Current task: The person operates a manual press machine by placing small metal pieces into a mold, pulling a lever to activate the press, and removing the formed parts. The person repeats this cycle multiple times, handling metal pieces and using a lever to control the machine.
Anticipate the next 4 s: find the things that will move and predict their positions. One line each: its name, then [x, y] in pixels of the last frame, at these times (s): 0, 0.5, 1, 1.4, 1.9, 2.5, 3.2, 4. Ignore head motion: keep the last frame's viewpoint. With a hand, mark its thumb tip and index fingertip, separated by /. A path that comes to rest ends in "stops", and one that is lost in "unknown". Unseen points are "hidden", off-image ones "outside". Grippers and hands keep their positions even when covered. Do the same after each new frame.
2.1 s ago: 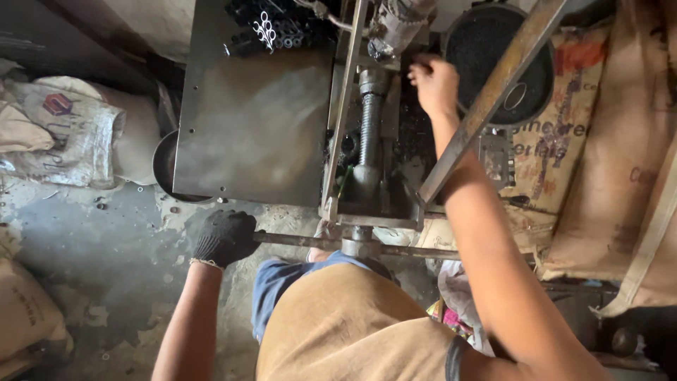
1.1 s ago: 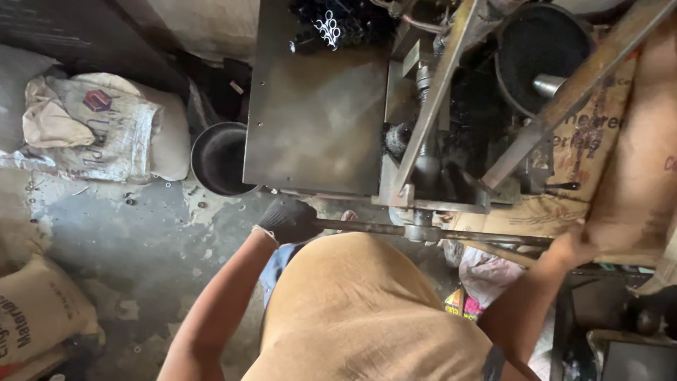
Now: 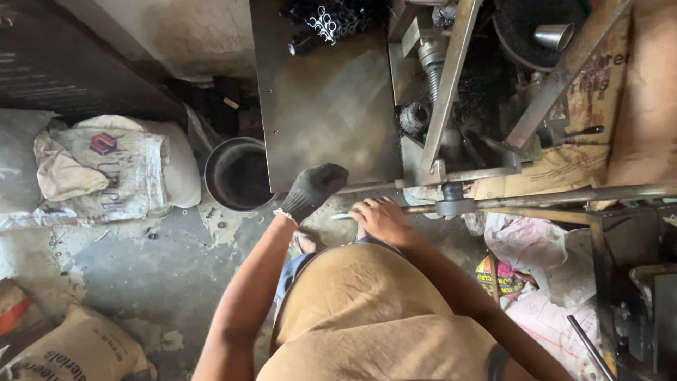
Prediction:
metal mold half with sprue hole and pins: [417, 34] [417, 34] [417, 34] [422, 39] [391, 45] [329, 131] [355, 114] [316, 135]
metal mold half with round cavities: hidden hidden hidden hidden [390, 54] [329, 140] [358, 125] [346, 120]
left hand: [344, 182]/[344, 174] [345, 187]/[348, 179] [372, 148]/[372, 138] [421, 44]/[397, 21] [384, 59]/[368, 31] [337, 157]/[311, 113] [367, 136]/[351, 83] [329, 159]/[310, 99]
right hand: [361, 215]/[355, 211] [604, 189]/[587, 187] [671, 147]/[647, 147] [458, 38]/[457, 49] [489, 47]/[484, 42] [468, 143]/[470, 139] [469, 138]/[469, 141] [462, 133]/[463, 129]

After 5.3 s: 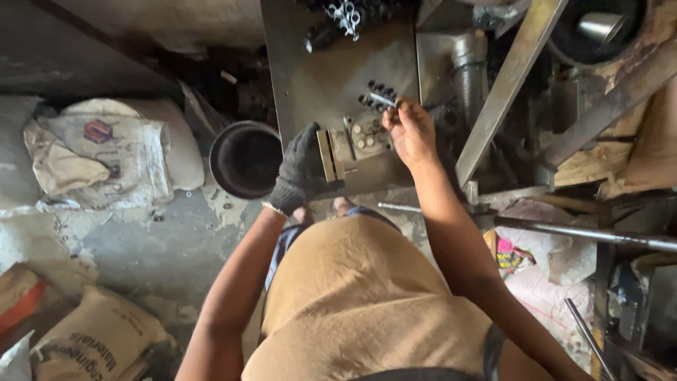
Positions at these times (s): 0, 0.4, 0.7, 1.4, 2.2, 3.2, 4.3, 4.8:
steel screw handle with long spokes: [481, 218] [481, 218] [481, 218] [481, 218] [465, 223] [458, 232] [449, 220] [414, 217]
metal mold half with sprue hole and pins: [329, 155] [330, 156] [331, 156] [331, 152] [359, 126] [441, 39] [456, 35] [450, 29]
metal mold half with round cavities: [367, 137] [367, 137] [368, 137] [368, 160] [373, 132] hidden hidden hidden
black molded ring cluster: [380, 98] [397, 54] [380, 1] stops
left hand: [340, 184]/[312, 125] [339, 185]/[314, 128] [339, 186]/[314, 127] [337, 180]/[316, 124] [367, 143]/[349, 114] [430, 57]/[415, 29] [430, 38]/[428, 22] [309, 173]/[311, 157]
right hand: [406, 106]/[399, 104] [394, 52]/[393, 44] [396, 158]/[374, 117] [372, 176]/[351, 131] [483, 167]/[500, 152] [502, 180]/[518, 171] [429, 280]/[433, 262] [427, 222]/[428, 208]

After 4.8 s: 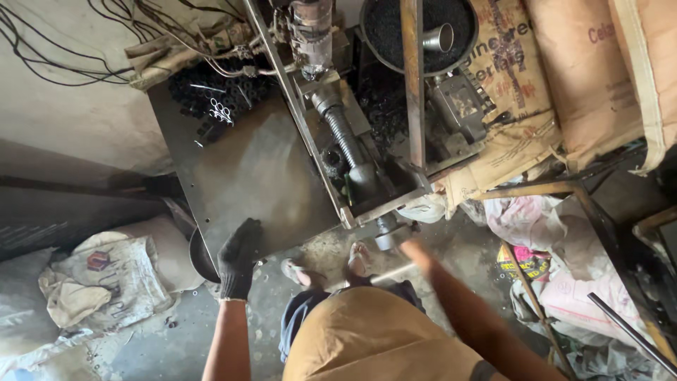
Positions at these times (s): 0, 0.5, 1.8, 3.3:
steel screw handle with long spokes: [392, 237] [390, 228] [387, 229] [377, 227]
left hand: [253, 234]/[253, 220] [263, 240]/[266, 226] [302, 274]/[288, 280] [331, 257]/[329, 258]
right hand: [391, 238]/[388, 225] [463, 199]/[459, 214] [512, 153]/[500, 155] [441, 75]/[439, 72]

